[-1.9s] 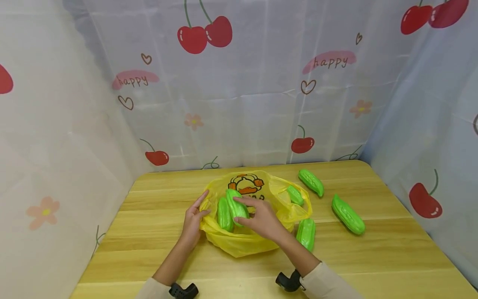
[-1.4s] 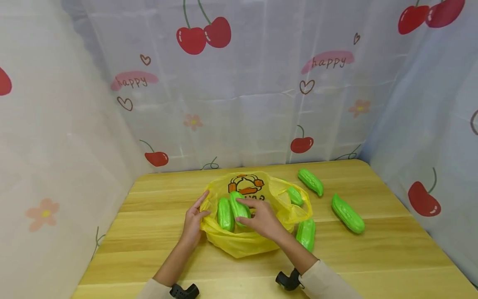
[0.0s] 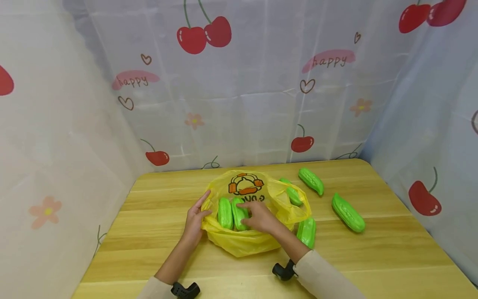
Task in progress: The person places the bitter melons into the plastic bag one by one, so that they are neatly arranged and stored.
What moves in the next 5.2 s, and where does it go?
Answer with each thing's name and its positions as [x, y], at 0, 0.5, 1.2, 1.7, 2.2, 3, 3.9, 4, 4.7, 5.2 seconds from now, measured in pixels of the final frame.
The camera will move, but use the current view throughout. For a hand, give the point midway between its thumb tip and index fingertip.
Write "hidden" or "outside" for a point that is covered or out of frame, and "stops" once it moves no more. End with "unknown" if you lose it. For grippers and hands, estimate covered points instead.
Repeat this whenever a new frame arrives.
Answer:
right hand: [240, 212] [242, 211] [265, 196] [284, 185] [302, 176] [314, 173] [328, 174] [330, 174] [334, 175] [337, 174]

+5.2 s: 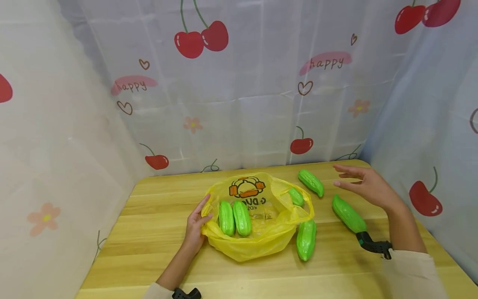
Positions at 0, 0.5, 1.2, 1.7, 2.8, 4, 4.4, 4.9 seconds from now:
green bitter melon: [350, 215] [350, 215] [350, 215] [350, 215] [347, 216] [347, 210] [347, 207] [344, 199]
right hand: [337, 175] [340, 185] [341, 195] [344, 199] [343, 210] [345, 204] [346, 200] [344, 196]

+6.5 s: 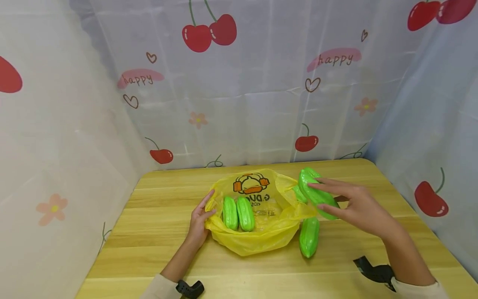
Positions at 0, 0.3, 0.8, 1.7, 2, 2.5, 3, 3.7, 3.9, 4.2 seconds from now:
green bitter melon: [317, 195] [307, 195] [294, 197] [277, 191] [272, 192] [265, 195] [260, 196] [258, 200] [260, 203] [261, 205]
right hand: [317, 198] [306, 198] [293, 200] [275, 193] [270, 194] [262, 195] [256, 194] [255, 196] [256, 198] [257, 200]

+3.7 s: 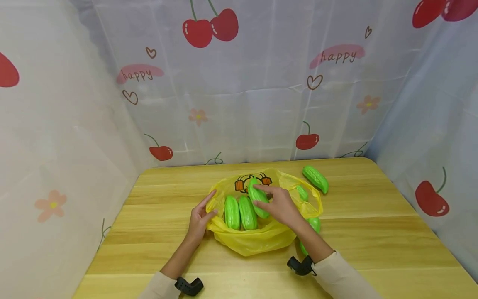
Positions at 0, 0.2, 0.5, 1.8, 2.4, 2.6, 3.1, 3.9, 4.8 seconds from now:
green bitter melon: [258, 199] [261, 201] [261, 204] [260, 207] stops
right hand: [255, 195] [256, 196] [257, 199] [258, 204] [258, 205] [257, 205] [256, 200] [276, 189] [309, 196]

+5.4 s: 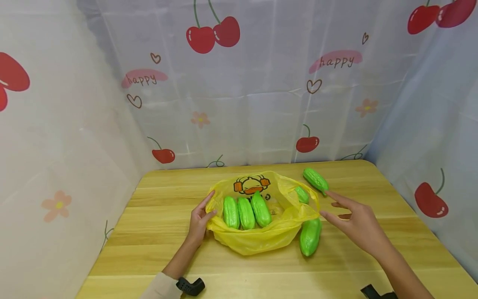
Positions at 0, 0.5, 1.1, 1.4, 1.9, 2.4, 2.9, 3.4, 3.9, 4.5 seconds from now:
green bitter melon: [311, 237] [311, 237] [311, 237] [310, 237] [308, 239] [309, 243] [309, 245] [309, 246] [310, 249] [321, 254]
right hand: [325, 202] [326, 209] [318, 218] [316, 222] [311, 231] [310, 230] [309, 235] [308, 236] [307, 239] [316, 242]

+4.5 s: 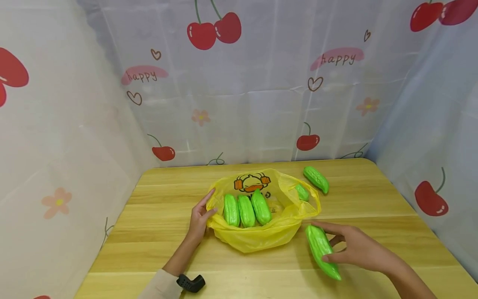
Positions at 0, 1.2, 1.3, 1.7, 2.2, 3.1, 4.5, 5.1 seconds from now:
green bitter melon: [322, 252] [296, 212] [292, 210] [274, 201] [261, 201] [267, 201] [274, 200] [273, 201]
right hand: [316, 239] [295, 203] [291, 201] [274, 193] [260, 192] [265, 194] [273, 194] [272, 198]

